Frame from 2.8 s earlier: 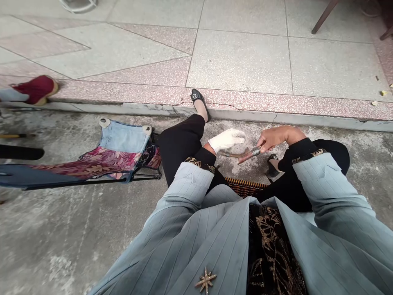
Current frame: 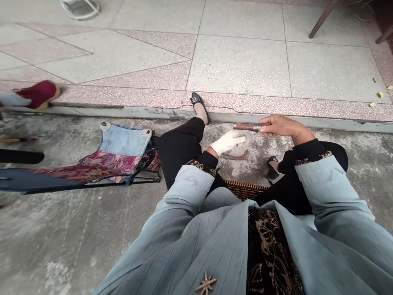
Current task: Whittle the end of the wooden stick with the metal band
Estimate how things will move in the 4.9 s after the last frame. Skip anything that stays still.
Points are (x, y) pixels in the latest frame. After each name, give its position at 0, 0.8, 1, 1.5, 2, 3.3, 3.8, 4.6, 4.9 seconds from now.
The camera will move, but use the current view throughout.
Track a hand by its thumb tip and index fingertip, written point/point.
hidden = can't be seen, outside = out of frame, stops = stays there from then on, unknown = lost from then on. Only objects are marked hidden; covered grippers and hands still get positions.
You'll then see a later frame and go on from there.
wooden stick with metal band: (268, 129) (273, 142) (266, 134) (275, 131) (264, 143) (268, 120) (265, 140) (268, 128) (268, 125)
left hand: (248, 138)/(247, 141) (248, 141)/(248, 143) (251, 138)/(251, 142) (255, 144)/(251, 151) (251, 136)/(248, 141) (256, 145)/(254, 152) (244, 133)/(245, 136) (251, 140)/(249, 145) (253, 142)/(249, 148)
right hand: (258, 132)/(251, 129) (260, 152)/(262, 151) (260, 139)/(252, 139) (260, 133)/(263, 131) (258, 149)/(252, 149) (258, 115)/(258, 118) (259, 145)/(253, 145) (261, 132)/(253, 132) (258, 125)/(256, 124)

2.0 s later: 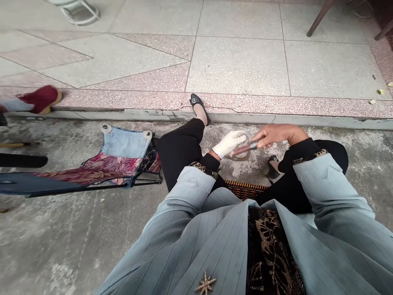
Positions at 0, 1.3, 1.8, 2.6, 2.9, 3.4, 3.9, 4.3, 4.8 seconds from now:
wooden stick with metal band: (263, 143) (267, 120) (264, 139) (266, 128) (267, 125) (267, 139) (279, 131) (269, 128) (266, 119)
left hand: (250, 136)/(247, 141) (255, 145)/(253, 151) (243, 133)/(244, 136) (250, 140)/(248, 145) (252, 142)/(248, 148) (247, 138)/(247, 141) (252, 146)/(248, 149) (250, 143)/(249, 146) (253, 145)/(250, 149)
right hand: (256, 149)/(251, 149) (257, 114)/(256, 118) (258, 145)/(252, 145) (259, 132)/(252, 132) (256, 124)/(255, 124) (261, 145)/(253, 144) (262, 137)/(263, 134) (261, 131)/(255, 130) (257, 115)/(256, 113)

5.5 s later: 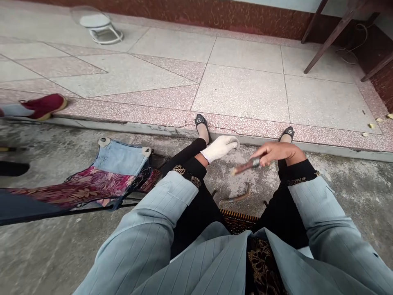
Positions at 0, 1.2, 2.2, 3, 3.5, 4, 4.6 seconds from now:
wooden stick with metal band: (264, 159) (264, 152) (271, 164) (264, 169) (273, 156) (267, 147) (266, 166)
left hand: (237, 145)/(238, 148) (249, 160)/(247, 166) (245, 158)/(244, 161) (242, 157)/(242, 161) (250, 167)/(249, 171) (250, 162)/(249, 166) (246, 159)/(245, 162)
right hand: (259, 166)/(249, 164) (256, 150)/(252, 150) (266, 170)/(257, 168) (260, 175)/(253, 173) (258, 161)/(258, 157) (260, 143)/(257, 142) (262, 171)/(254, 168)

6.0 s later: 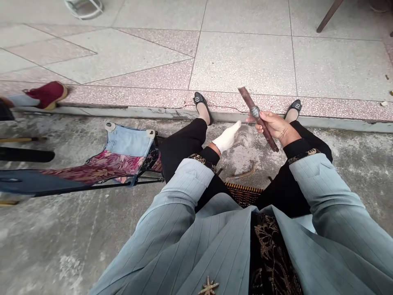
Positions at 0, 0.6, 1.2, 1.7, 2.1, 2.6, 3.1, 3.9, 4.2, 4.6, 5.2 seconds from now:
wooden stick with metal band: (259, 120) (277, 112) (265, 116) (260, 119) (259, 122) (266, 124) (265, 129) (264, 127) (270, 117) (269, 115) (264, 116)
right hand: (260, 112)/(253, 117) (271, 103)/(273, 104) (256, 115)/(260, 109) (251, 119)/(254, 113) (249, 121)/(256, 115) (256, 122)/(262, 117) (255, 126)/(255, 121) (255, 125)/(259, 117) (260, 114)/(266, 104) (258, 111)/(264, 104) (254, 114)/(258, 105)

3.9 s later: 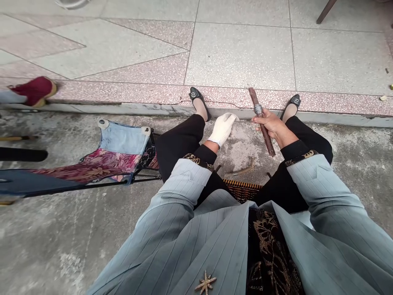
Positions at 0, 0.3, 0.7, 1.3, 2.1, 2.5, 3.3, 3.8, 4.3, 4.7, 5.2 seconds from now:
wooden stick with metal band: (262, 122) (268, 112) (267, 110) (262, 110) (259, 115) (254, 118) (254, 119) (256, 123) (255, 122) (252, 119) (255, 118)
right hand: (252, 120)/(257, 112) (258, 109)/(264, 98) (256, 105)/(262, 98) (252, 109)/(256, 99) (248, 119)/(249, 104) (246, 126)/(242, 110) (249, 123)/(246, 110) (248, 127)/(245, 114) (245, 127)/(247, 114) (246, 124)/(245, 109) (245, 121)/(247, 106)

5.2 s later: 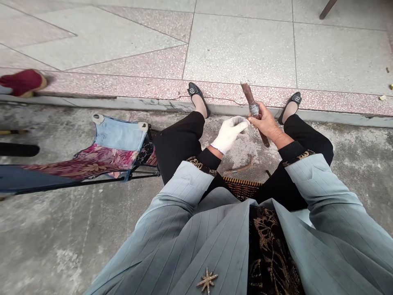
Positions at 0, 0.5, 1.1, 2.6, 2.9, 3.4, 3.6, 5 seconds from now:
wooden stick with metal band: (256, 116) (258, 118) (255, 123) (256, 115) (256, 115) (256, 114) (256, 114) (275, 113)
left hand: (249, 123)/(248, 125) (247, 126)/(249, 126) (243, 122)/(244, 117) (245, 118)/(246, 118) (246, 118)/(247, 117) (244, 119)/(245, 118) (241, 118)/(243, 117) (247, 126)/(248, 125)
right hand: (246, 118)/(248, 103) (246, 121)/(249, 109) stops

